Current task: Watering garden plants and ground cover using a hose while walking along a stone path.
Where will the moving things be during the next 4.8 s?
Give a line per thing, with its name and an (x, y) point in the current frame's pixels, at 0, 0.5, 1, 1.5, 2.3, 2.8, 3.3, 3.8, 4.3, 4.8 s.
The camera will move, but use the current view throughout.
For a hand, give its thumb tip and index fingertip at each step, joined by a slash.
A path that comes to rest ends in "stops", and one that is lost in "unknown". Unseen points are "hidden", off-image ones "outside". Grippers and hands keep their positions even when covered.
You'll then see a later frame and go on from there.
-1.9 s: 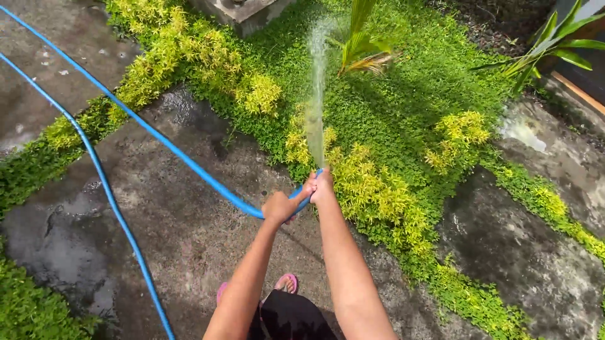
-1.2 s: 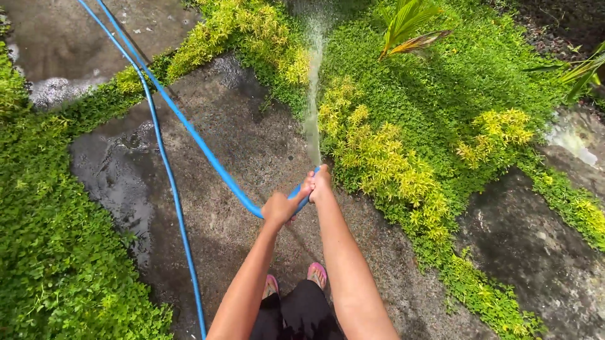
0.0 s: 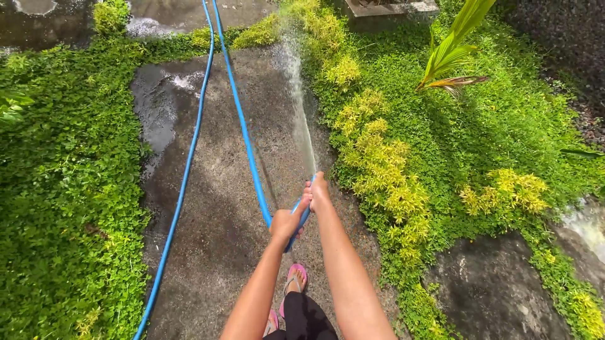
blue garden hose: (299, 212) (334, 245) (458, 217) (448, 154) (427, 67) (426, 60) (423, 63) (427, 64) (413, 90) (427, 117)
left hand: (310, 199)/(304, 226) (349, 238)/(342, 263) (485, 213)/(468, 237) (473, 145)/(457, 168) (448, 51)/(437, 73) (443, 43)/(433, 63) (443, 44)/(430, 64) (445, 47)/(432, 66) (437, 61)/(422, 83) (443, 93)/(434, 112)
right hand: (320, 173)/(305, 183) (360, 205)/(344, 214) (480, 184)/(466, 193) (469, 124)/(456, 133) (442, 52)/(430, 58) (440, 49)/(428, 53) (439, 55)/(426, 58) (444, 57)/(431, 59) (428, 80)/(416, 81) (435, 94)/(425, 99)

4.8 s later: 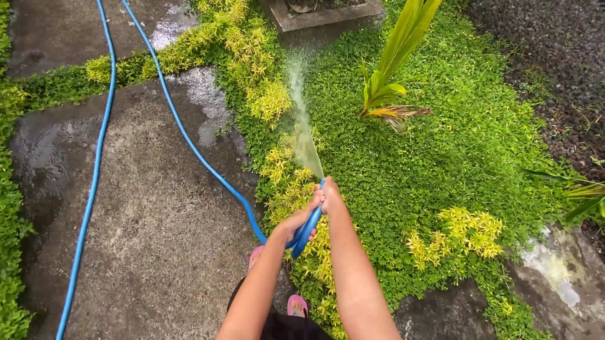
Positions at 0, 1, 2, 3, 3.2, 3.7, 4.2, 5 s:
blue garden hose: (312, 221) outside outside outside outside outside (446, 327) (591, 313)
left hand: (322, 198)/(317, 219) outside outside outside outside outside (469, 330)/outside outside/(586, 329)
right hand: (331, 177)/(316, 187) (344, 289)/(328, 300) (391, 330)/(376, 339) (423, 329)/outside (439, 330)/outside (445, 312)/(428, 323) (471, 291)/(456, 300) outside/(600, 289)

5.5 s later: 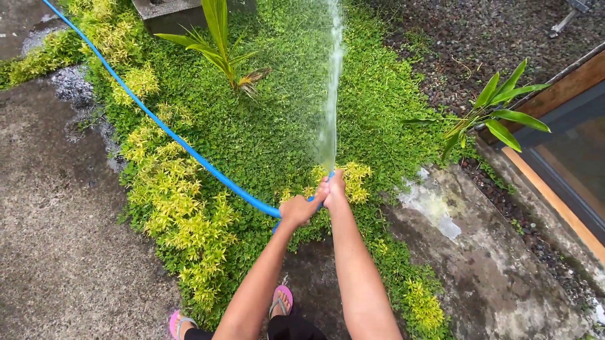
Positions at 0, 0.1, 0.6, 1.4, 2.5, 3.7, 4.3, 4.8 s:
blue garden hose: (312, 199) (308, 199) (300, 195) (276, 191) (143, 211) (51, 232) outside outside
left hand: (327, 192)/(311, 217) (320, 190)/(308, 217) (306, 179)/(294, 207) (278, 172)/(269, 203) (130, 191)/(128, 221) (27, 208)/(32, 240) outside outside
right hand: (340, 169)/(325, 178) (334, 167)/(318, 175) (326, 163)/(309, 170) (306, 159)/(287, 165) (197, 178)/(175, 181) (124, 201)/(102, 200) (82, 281)/(58, 277) (44, 310)/(16, 307)

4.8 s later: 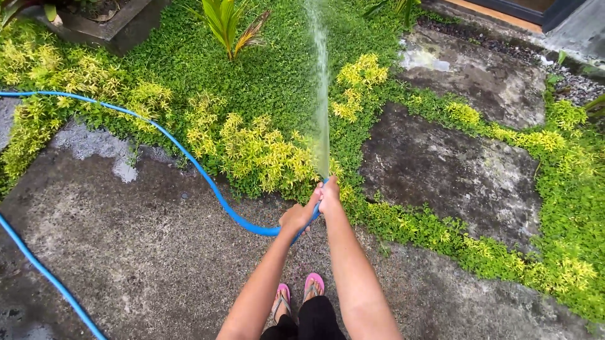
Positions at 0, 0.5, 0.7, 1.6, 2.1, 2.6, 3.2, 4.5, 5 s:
blue garden hose: (314, 212) (361, 228) (374, 234) (369, 241) (337, 234) (325, 225) (396, 250) outside outside
left hand: (321, 190)/(312, 224) (374, 211)/(358, 239) (388, 215)/(371, 244) (382, 220)/(367, 250) (346, 211)/(338, 245) (329, 206)/(328, 238) (415, 235)/(395, 261) outside outside
right hand: (335, 175)/(319, 183) (386, 196)/(370, 200) (397, 201)/(380, 205) (393, 208)/(379, 212) (355, 197)/(341, 204) (335, 187)/(321, 197) (391, 212)/(381, 224) (393, 289)/(389, 307) outside

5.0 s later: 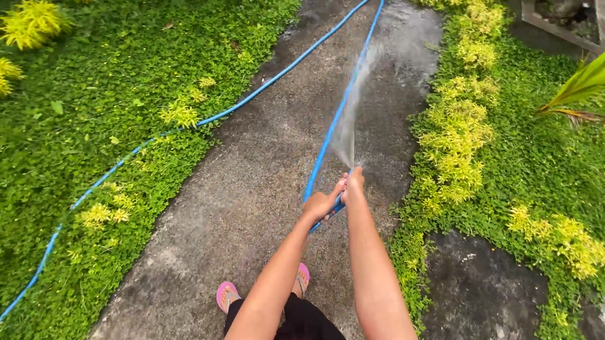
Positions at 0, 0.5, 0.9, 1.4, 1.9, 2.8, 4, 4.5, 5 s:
blue garden hose: (336, 205) (220, 209) (106, 248) (137, 241) (170, 225) (127, 192) (81, 155) (86, 153) (99, 151)
left hand: (344, 182)/(335, 216) (202, 183)/(214, 216) (67, 229)/(102, 247) (102, 222)/(135, 236) (136, 203)/(163, 224) (96, 163)/(124, 191) (40, 122)/(76, 152) (49, 117)/(81, 150) (65, 118)/(91, 149)
right hand: (358, 169)/(343, 174) (243, 152)/(230, 165) (124, 188)/(115, 203) (145, 184)/(139, 200) (181, 169)/(172, 184) (140, 140)/(132, 155) (89, 104)/(86, 120) (103, 103)/(94, 118) (120, 103)/(111, 117)

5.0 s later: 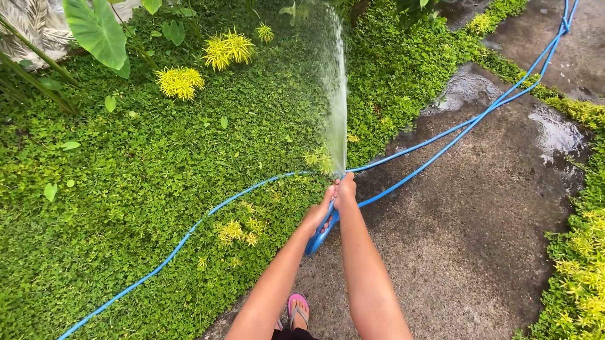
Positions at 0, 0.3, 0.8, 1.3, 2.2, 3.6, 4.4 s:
blue garden hose: (328, 216) (321, 217) (313, 224) (356, 251) (369, 294) outside (361, 335)
left hand: (332, 189)/(334, 219) (324, 189)/(329, 221) (314, 198)/(321, 228) (368, 227)/(363, 260) (383, 274)/(378, 308) outside (367, 314)/outside
right hand: (350, 174)/(334, 181) (340, 173)/(324, 182) (332, 180)/(316, 190) (378, 211)/(362, 217) (391, 245)/(373, 251) (402, 302)/(384, 304) (385, 266)/(365, 274)

